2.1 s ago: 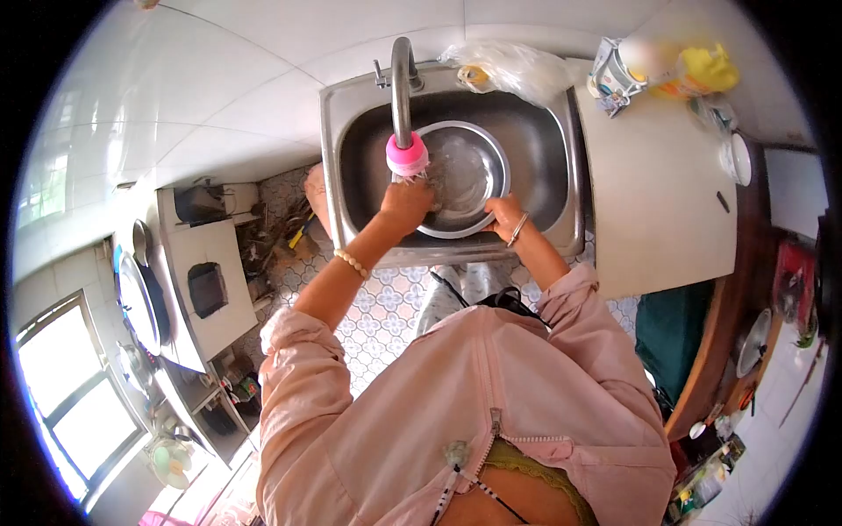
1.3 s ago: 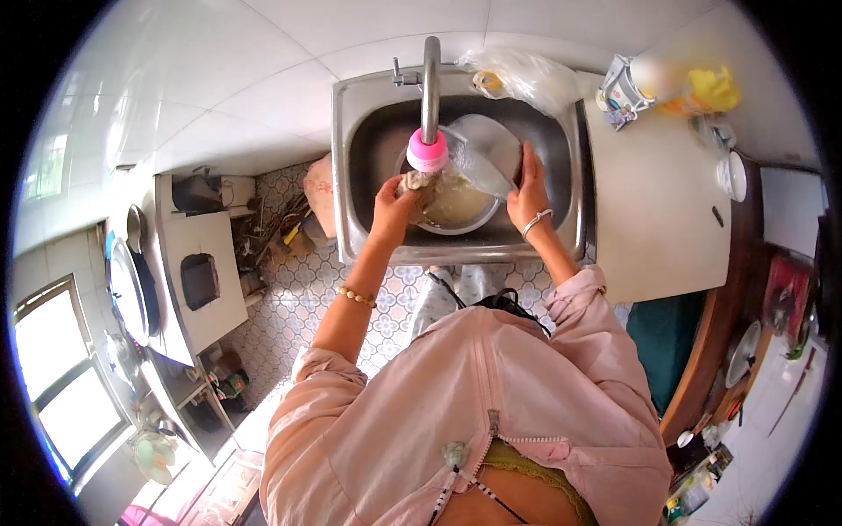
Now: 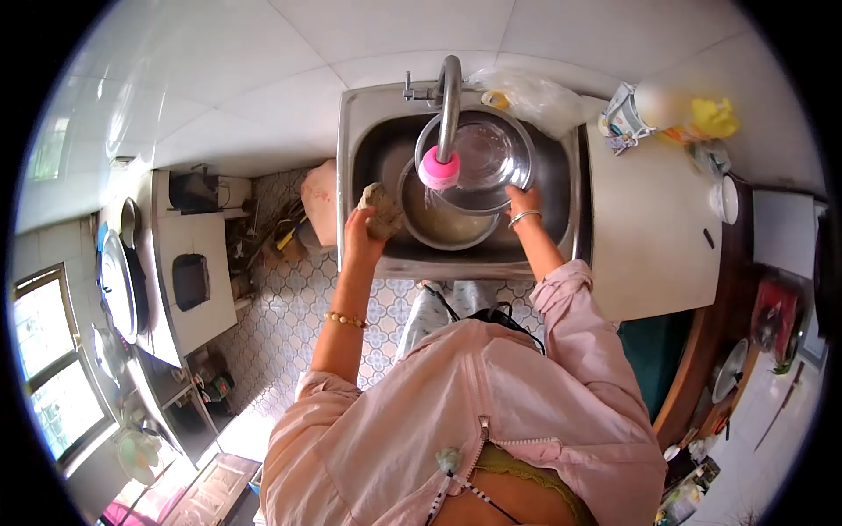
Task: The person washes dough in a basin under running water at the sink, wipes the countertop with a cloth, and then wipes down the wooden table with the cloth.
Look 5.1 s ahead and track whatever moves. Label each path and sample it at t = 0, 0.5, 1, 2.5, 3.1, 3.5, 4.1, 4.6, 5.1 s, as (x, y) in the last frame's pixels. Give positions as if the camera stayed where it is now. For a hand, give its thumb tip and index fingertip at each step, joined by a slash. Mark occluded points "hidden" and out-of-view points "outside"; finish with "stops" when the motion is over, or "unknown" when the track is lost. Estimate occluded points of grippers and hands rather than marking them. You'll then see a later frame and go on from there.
empty stainless steel bowl: (476, 160) (462, 144) (480, 162) (610, 211) (648, 239) stops
beige dishcloth: (382, 210) (369, 212) (365, 212) (442, 200) (459, 198) (455, 204) (452, 194) (449, 186) hidden
left hand: (371, 209)/(377, 199) (357, 214)/(363, 198) (354, 214)/(360, 196) (432, 195)/(442, 185) (453, 181)/(463, 182) (460, 175)/(444, 165) (460, 189)/(457, 178) (464, 193)/(457, 180) (446, 179)/(441, 169)
right hand: (505, 191)/(509, 183) (448, 175)/(444, 168) (466, 187)/(443, 179) (610, 256)/(606, 247) (529, 218)/(516, 216) (453, 179)/(447, 177) (452, 179)/(446, 175) (458, 174)/(448, 178) (449, 175)/(441, 176)

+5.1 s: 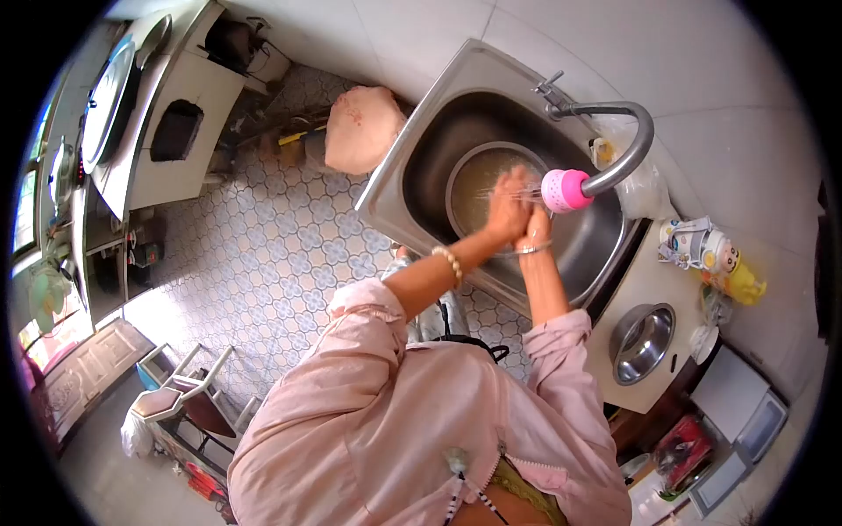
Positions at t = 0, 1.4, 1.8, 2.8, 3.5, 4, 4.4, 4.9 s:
beige dishcloth: hidden (519, 190) (526, 208) (515, 199) (498, 181) (486, 169) (494, 181) (505, 196)
left hand: (525, 189)/(523, 175) (502, 164)/(503, 165) (541, 225)/(528, 210) (516, 170)/(508, 156) (539, 213)/(522, 179) (519, 175)/(511, 154) (521, 181)/(504, 161) (479, 182)/(480, 182)
right hand: (531, 187)/(520, 182) (541, 206)/(548, 178) (538, 194)/(523, 182) (527, 191)/(513, 176) (532, 188)/(518, 175) (517, 178)/(503, 164) (516, 181)/(503, 177) (549, 180)/(539, 174)

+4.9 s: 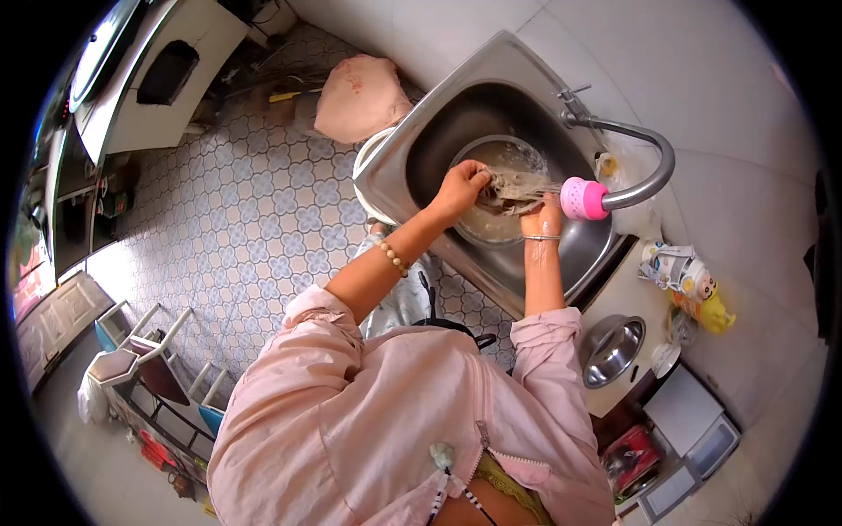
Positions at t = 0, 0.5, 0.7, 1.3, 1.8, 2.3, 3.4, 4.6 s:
beige dishcloth: (510, 191) (517, 184) (525, 190) (535, 182) (533, 174) (525, 173) hidden hidden
left hand: (490, 173)/(489, 173) (483, 154)/(487, 158) (478, 165)/(476, 154) (509, 171)/(518, 158) (531, 185)/(527, 164) (529, 169)/(523, 147) (534, 174)/(527, 156) (531, 191)/(535, 170)
right hand: (554, 183)/(545, 176) (556, 184)/(539, 174) (568, 182)/(547, 171) (558, 189)/(557, 178) (534, 187)/(520, 175) (532, 186)/(523, 172) (534, 177)/(522, 164) (530, 174)/(520, 163)

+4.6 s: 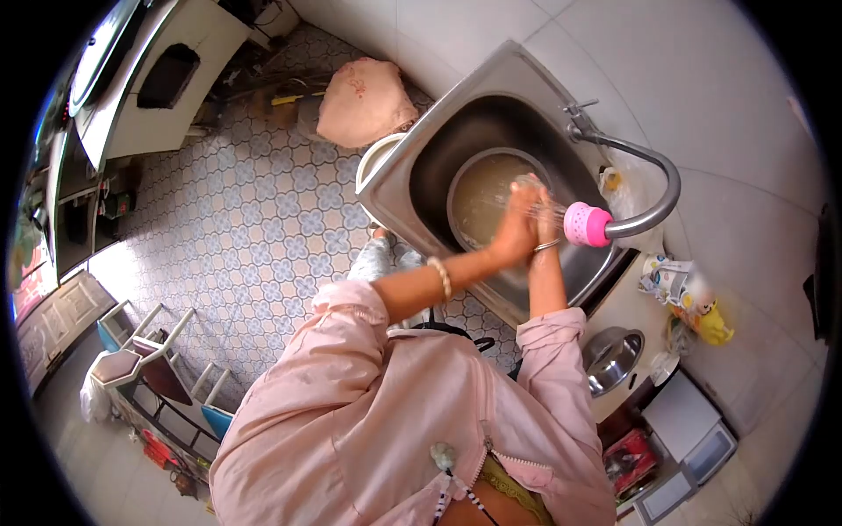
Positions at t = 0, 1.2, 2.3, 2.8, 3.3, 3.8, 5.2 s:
beige dishcloth: hidden (541, 185) (529, 199) (538, 201) (527, 218) hidden hidden
left hand: (535, 209)/(539, 188) (554, 167)/(548, 168) (555, 240)/(562, 215) (542, 190)/(538, 161) (534, 182)/(524, 159) (544, 220)/(543, 186) (548, 219)/(546, 195)
right hand: (534, 191)/(525, 179) (555, 204)/(563, 188) (551, 201)/(533, 191) (543, 201)/(533, 185) (535, 206)/(522, 189) (551, 203)/(539, 191) (561, 209)/(548, 199)

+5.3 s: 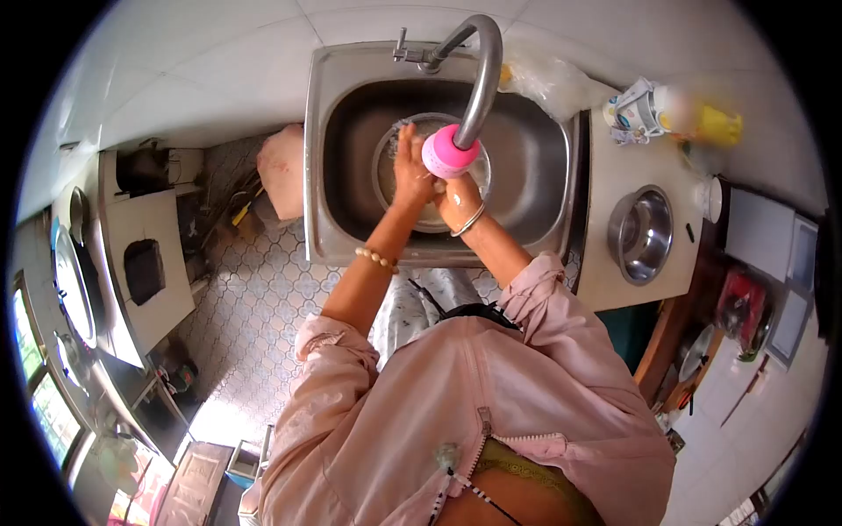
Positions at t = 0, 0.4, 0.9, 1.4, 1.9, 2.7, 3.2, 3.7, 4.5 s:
beige dishcloth: (437, 187) (429, 180) (419, 171) (410, 163) (436, 173) (462, 174) (461, 190) (456, 226) (463, 203)
left hand: (445, 147)/(437, 132) (433, 149)/(418, 131) (469, 186)/(456, 155) (376, 144)/(377, 135) (412, 42)/(399, 25) (429, 163)/(454, 165) (460, 183)/(468, 183) (475, 225)/(475, 222) (459, 207)/(468, 177)
right hand: (444, 154)/(429, 152) (445, 145)/(428, 146) (451, 143)/(437, 150) (463, 137)/(444, 132) (466, 135)/(445, 132) (497, 153)/(481, 150) (457, 218)/(470, 185) (466, 217)/(457, 204) (456, 212)/(460, 201)

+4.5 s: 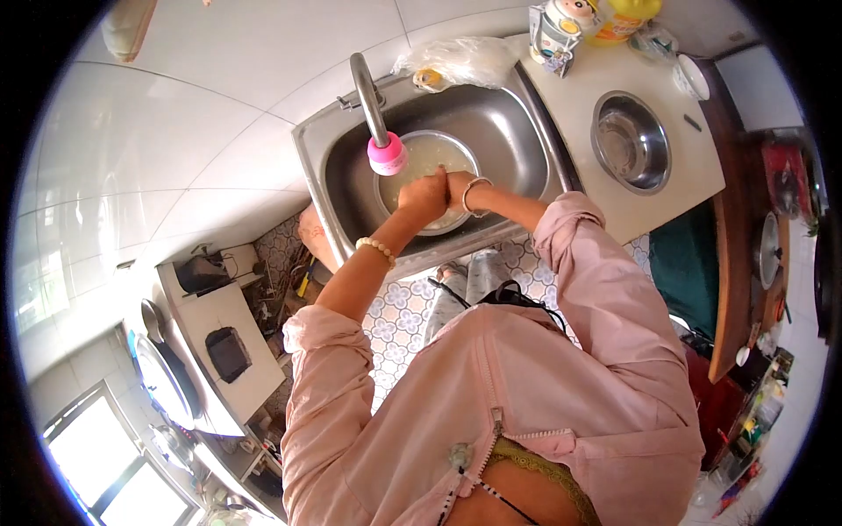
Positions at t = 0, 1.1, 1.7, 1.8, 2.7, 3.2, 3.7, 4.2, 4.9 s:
empty stainless steel bowl: (630, 142) (630, 142) (630, 142) (630, 142) (630, 142) (630, 142) (630, 142) (630, 142) (722, 169)
beige dishcloth: (446, 192) (425, 191) (411, 210) (411, 210) (388, 232) (463, 259) (609, 255) (581, 202) (597, 104)
left hand: (441, 196)/(439, 170) (427, 205)/(422, 194) (386, 205)/(399, 203) (393, 210)/(398, 204) (325, 230)/(325, 225) (451, 246)/(475, 225) (587, 242)/(607, 233) (563, 183)/(566, 173) (610, 125)/(602, 109)
right hand: (445, 203)/(447, 193) (422, 188)/(423, 179) (428, 169)/(418, 181) (414, 181)/(406, 193) (412, 207)/(400, 201) (457, 234)/(442, 235) (606, 266)/(603, 252) (685, 195)/(674, 195) (731, 180)/(730, 182)

